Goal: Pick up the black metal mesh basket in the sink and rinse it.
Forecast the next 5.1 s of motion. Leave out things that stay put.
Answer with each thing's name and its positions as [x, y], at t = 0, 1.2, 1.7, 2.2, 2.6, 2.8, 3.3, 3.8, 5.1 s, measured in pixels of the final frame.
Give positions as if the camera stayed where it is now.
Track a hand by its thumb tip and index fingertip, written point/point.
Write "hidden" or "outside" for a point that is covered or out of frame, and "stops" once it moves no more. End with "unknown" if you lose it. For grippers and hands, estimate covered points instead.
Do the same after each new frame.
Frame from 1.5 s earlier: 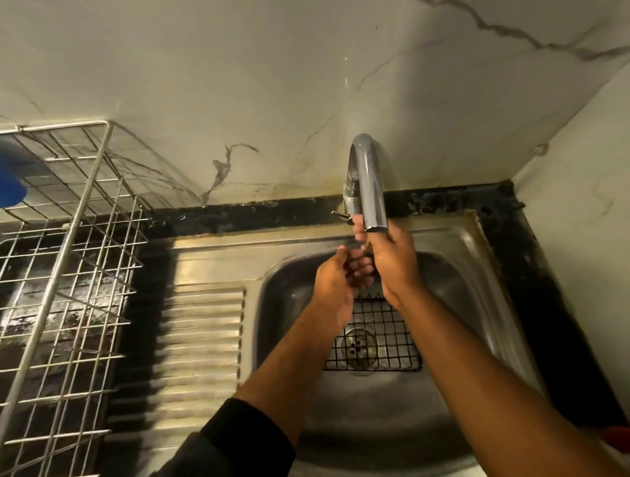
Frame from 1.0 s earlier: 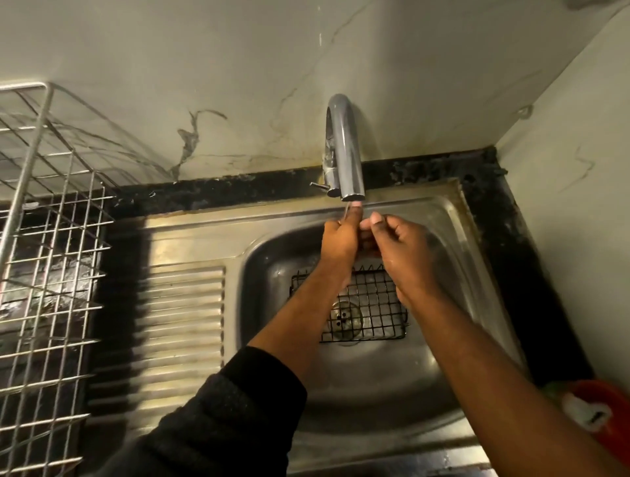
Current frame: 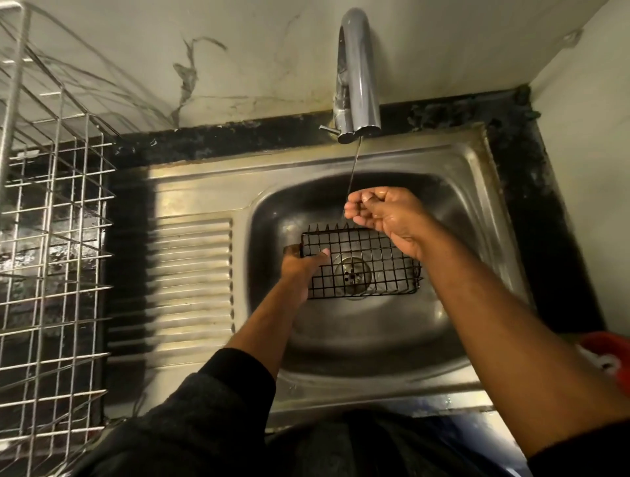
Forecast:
black wire mesh basket: [359, 263] [362, 247] [388, 250] [376, 236] [376, 264] [392, 279] [392, 278] [378, 343] [315, 326]
left hand: [331, 251]/[306, 248] [338, 203]/[349, 201] [364, 196]/[374, 200] [351, 199]/[373, 177] [350, 208]/[362, 194] [323, 194]/[324, 184] [326, 219]/[330, 207] [340, 200]/[338, 187] [272, 224]/[288, 265]
right hand: [364, 200]/[351, 202] [385, 171]/[370, 174] [392, 173]/[392, 146] [386, 183]/[401, 158] [386, 211]/[396, 209] [407, 205]/[413, 207] [444, 195]/[443, 195] [393, 229]/[395, 241] [359, 171]/[331, 182]

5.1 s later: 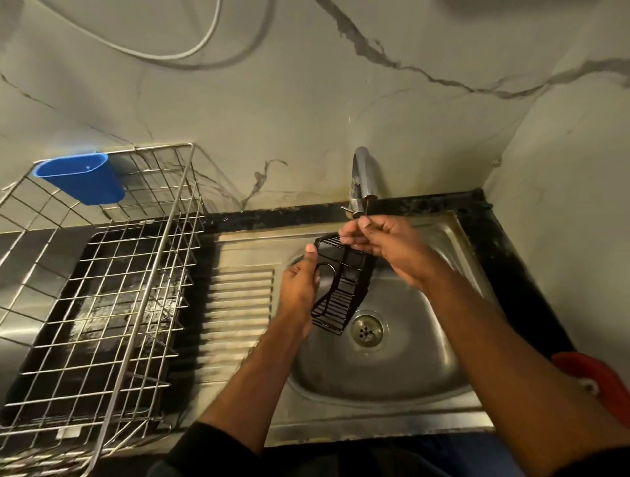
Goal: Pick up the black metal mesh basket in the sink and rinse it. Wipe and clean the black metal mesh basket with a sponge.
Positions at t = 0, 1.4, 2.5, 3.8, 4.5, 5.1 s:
black wire mesh basket: [345, 275] [304, 275] [432, 305] [431, 313] [319, 317] [368, 311]
small pale green sponge: [589, 387] [589, 387] [589, 387] [482, 291] [360, 253] [383, 239]
left hand: [315, 248]/[324, 271] [236, 270]/[252, 301] [417, 264]/[418, 288] [422, 260]/[422, 284] [290, 261]/[301, 284] [318, 259]/[333, 284]
right hand: [366, 218]/[350, 226] [355, 237]/[355, 237] [483, 298]/[484, 287] [484, 296]/[486, 279] [381, 265]/[355, 252] [408, 247]/[378, 249]

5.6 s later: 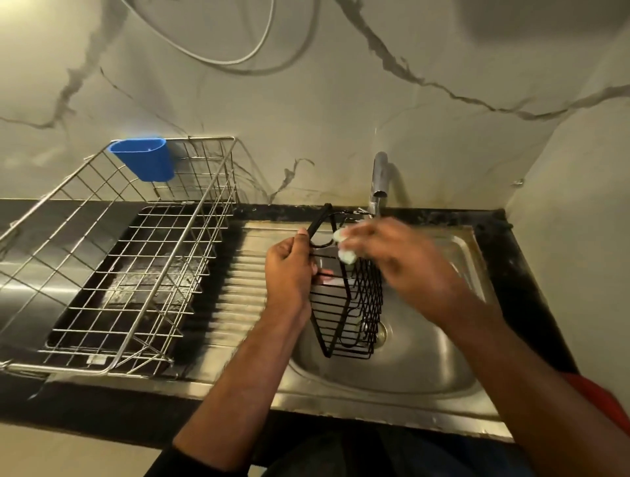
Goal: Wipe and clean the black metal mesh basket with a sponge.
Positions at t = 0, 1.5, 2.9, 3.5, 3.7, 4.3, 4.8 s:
black wire mesh basket: [346, 287] [342, 293] [358, 302] [360, 297] [361, 290] stops
small pale green sponge: [345, 247] [350, 230] [371, 262] [351, 253] [358, 255] [374, 254] [362, 260]
left hand: [303, 230]/[315, 248] [308, 225]/[333, 253] [334, 236]/[346, 266] [335, 242]/[347, 265] [331, 242]/[340, 264] [316, 239]/[315, 259] [309, 244]/[310, 257]
right hand: [371, 253]/[339, 241] [361, 232]/[341, 230] [374, 260]/[361, 253] [362, 262]/[346, 251] [372, 261]/[354, 249] [394, 260]/[366, 249] [392, 270]/[357, 257]

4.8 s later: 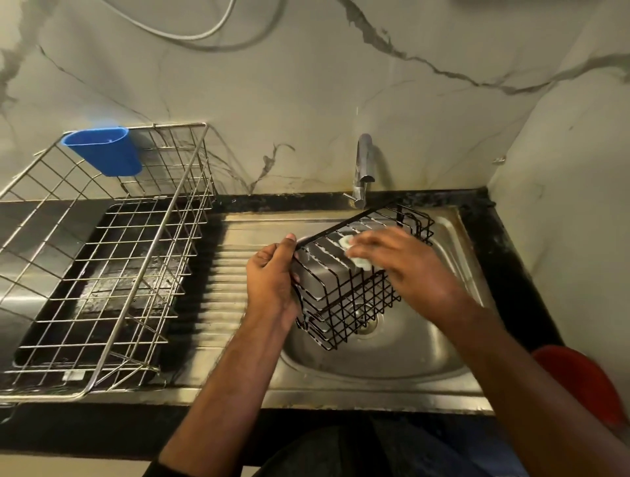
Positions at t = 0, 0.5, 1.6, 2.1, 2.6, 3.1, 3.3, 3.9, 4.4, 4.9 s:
black wire mesh basket: [356, 277] [363, 274] [357, 279] [363, 279] [354, 277] [354, 304] [358, 299] [361, 297] [364, 296] [365, 290]
small pale green sponge: [355, 252] [410, 217] [409, 240] [425, 246] [411, 248] [394, 279] [384, 256] [368, 255] [406, 247] [411, 244]
left hand: [296, 237]/[298, 251] [304, 238]/[295, 258] [297, 251]/[293, 260] [303, 259]/[297, 268] [303, 243]/[319, 271] [329, 240]/[342, 262] [335, 238]/[349, 261] [332, 235]/[346, 254] [327, 244]/[314, 261] [317, 244]/[309, 251]
right hand: [385, 258]/[348, 248] [427, 212]/[402, 206] [423, 243]/[402, 229] [433, 250]/[433, 216] [416, 242]/[400, 228] [396, 268]/[380, 266] [390, 246]/[376, 235] [383, 253]/[357, 241] [420, 245]/[396, 231] [424, 241]/[404, 227]

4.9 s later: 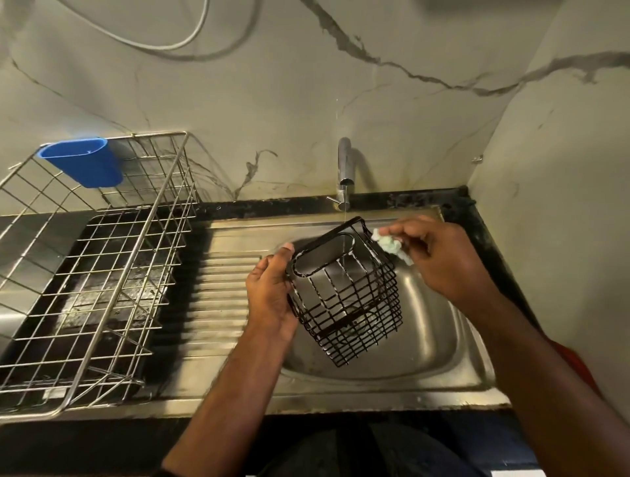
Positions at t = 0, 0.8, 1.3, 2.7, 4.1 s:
black wire mesh basket: [346, 292] [343, 280] [329, 275] [331, 274] [336, 269]
small pale green sponge: [390, 245] [392, 257] [375, 242] [351, 235] [336, 248]
left hand: [298, 249]/[290, 255] [275, 254]/[280, 267] [257, 264]/[266, 287] [260, 265]/[269, 282] [259, 247]/[266, 260]
right hand: [402, 241]/[382, 228] [404, 259]/[389, 244] [388, 245]/[369, 231] [361, 230]/[344, 221] [363, 265]/[337, 244]

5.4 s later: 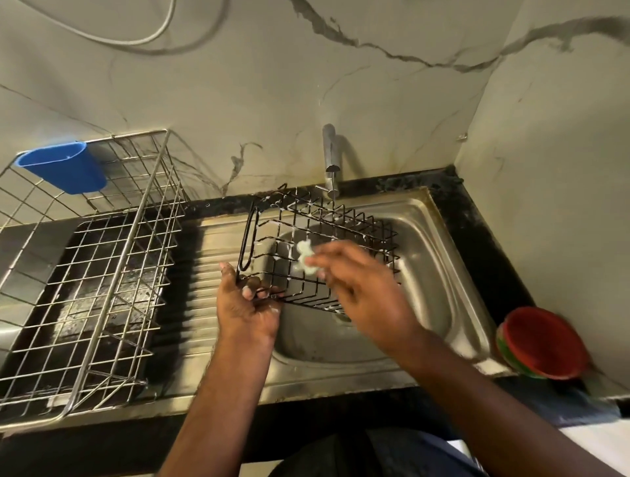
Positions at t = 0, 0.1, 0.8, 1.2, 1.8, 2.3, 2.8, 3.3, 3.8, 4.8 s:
black wire mesh basket: [320, 251] [320, 252] [314, 245] [334, 252] [330, 244] [310, 246] [324, 257] [322, 264] [329, 256] [358, 319]
small pale green sponge: [307, 257] [305, 269] [376, 255] [370, 224] [407, 242] [393, 251] [381, 249] [340, 231] [356, 228] [375, 280]
left hand: [224, 263]/[243, 274] [225, 263]/[243, 272] [235, 259]/[244, 274] [259, 255]/[269, 274] [242, 249]/[251, 268] [248, 251]/[259, 232] [295, 246]/[310, 248] [300, 240]/[316, 242] [311, 242]/[325, 250] [343, 287]/[328, 298]
right hand: [327, 275]/[308, 257] [330, 292]/[306, 273] [382, 262]/[374, 247] [376, 225]/[372, 200] [411, 236]/[404, 230] [385, 240]/[381, 241] [369, 242]/[369, 249] [365, 243]/[333, 221] [366, 230]/[346, 213] [359, 304]/[354, 288]

